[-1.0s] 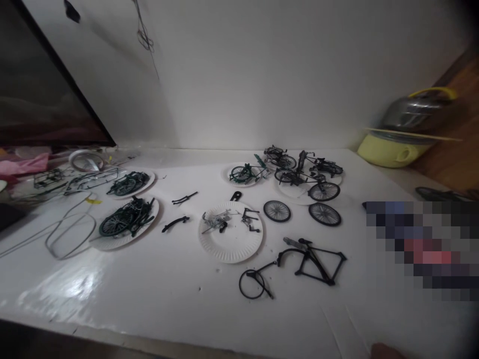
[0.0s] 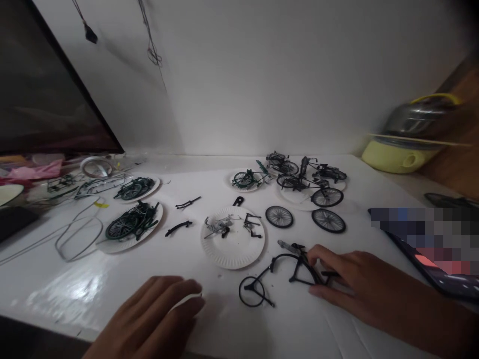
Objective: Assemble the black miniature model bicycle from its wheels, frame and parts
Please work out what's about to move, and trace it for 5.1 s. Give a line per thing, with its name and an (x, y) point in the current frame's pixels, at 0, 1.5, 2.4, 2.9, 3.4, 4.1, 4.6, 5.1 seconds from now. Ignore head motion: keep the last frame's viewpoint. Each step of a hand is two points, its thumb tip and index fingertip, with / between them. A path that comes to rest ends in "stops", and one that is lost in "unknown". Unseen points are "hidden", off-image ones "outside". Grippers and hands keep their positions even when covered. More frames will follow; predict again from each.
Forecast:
black miniature bicycle frame: (308, 269) (290, 265) (301, 277) (303, 288) (297, 289) stops
small black screwdriver: (331, 276) (333, 269) (335, 289) (343, 268) (337, 271) (336, 272) (335, 268) hidden
left hand: (196, 310)/(214, 301) (308, 279)/(289, 233) (287, 262)/(283, 276) (285, 279)/(278, 294) (277, 277)/(292, 274) (273, 277)/(291, 274) (276, 277)/(292, 274) (284, 278)/(292, 270)
right hand: (314, 288)/(311, 271) (318, 261)/(307, 264) (318, 279)/(307, 273) (328, 291)/(307, 250) (325, 290)/(304, 254) stops

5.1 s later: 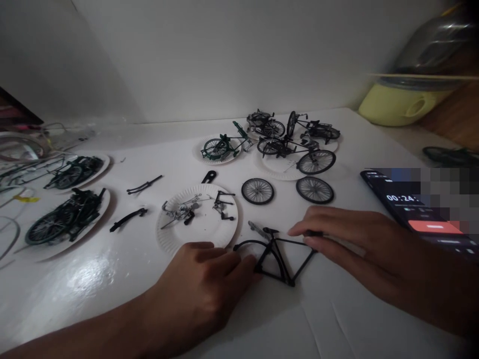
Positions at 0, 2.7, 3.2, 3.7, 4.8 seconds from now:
left hand: (253, 272)/(265, 258) (243, 271)/(254, 262) (242, 272)/(239, 281) (242, 271)/(247, 271) (240, 270)/(243, 279)

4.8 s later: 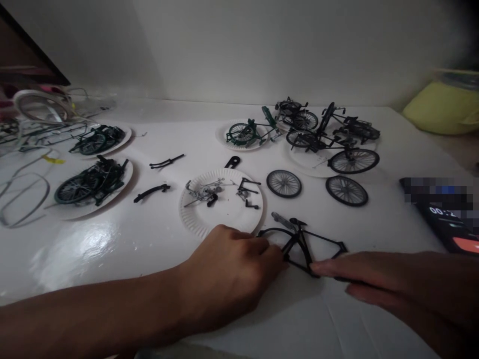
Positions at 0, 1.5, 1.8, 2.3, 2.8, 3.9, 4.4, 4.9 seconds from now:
black miniature bicycle frame: (304, 248) (305, 249) (308, 249) (306, 246) (307, 246) (310, 248) (308, 252) (310, 256)
small black screwdriver: (343, 279) (350, 279) (369, 291) hidden hidden (353, 272) (355, 231) (347, 230)
left hand: (265, 259)/(267, 269) (280, 260)/(268, 266) (279, 261)/(269, 268) (269, 261)/(267, 271) (276, 260)/(269, 270) (283, 257)/(272, 265) (282, 261)/(268, 272) (277, 263)/(270, 276)
right hand: (344, 274)/(308, 262) (345, 276)/(320, 269) (339, 279)/(314, 265) (342, 273)/(315, 268) (350, 275)/(308, 258) (343, 266)/(328, 269) (373, 211)/(354, 221) (346, 214)/(338, 230)

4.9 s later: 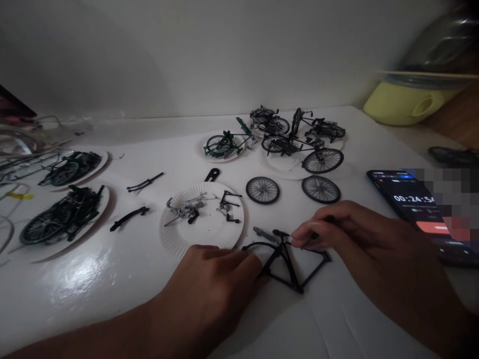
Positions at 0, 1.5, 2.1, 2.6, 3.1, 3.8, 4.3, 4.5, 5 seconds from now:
small black screwdriver: (314, 232) (304, 230) (297, 225) stops
right hand: (312, 217)/(308, 233) (292, 224)/(292, 227) (287, 224)/(284, 203) (286, 222)/(289, 218) (297, 220)/(288, 208) unknown

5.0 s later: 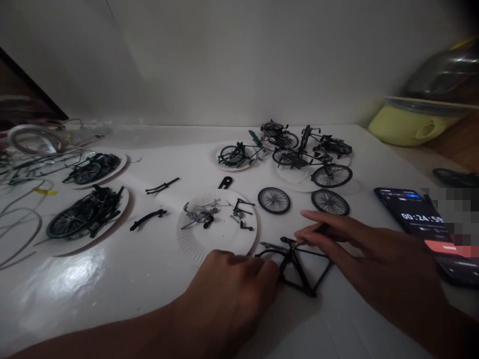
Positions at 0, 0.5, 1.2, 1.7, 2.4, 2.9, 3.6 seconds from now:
black miniature bicycle frame: (297, 266) (296, 265) (298, 267) (297, 267) (313, 258) (316, 253) (306, 256)
small black screwdriver: (314, 233) (313, 233) (328, 239) (325, 239) (351, 238) (374, 238) hidden
left hand: (272, 280)/(264, 291) (267, 278)/(263, 289) (276, 278)/(266, 286) (273, 277)/(266, 286) (280, 278)/(277, 277) (278, 269)/(271, 268) (281, 270)/(281, 257)
right hand: (308, 231)/(301, 217) (300, 234)/(308, 235) (305, 235)/(305, 238) (303, 238)/(301, 242) (369, 210)/(363, 235) (328, 233)/(360, 255) (311, 239)/(335, 257)

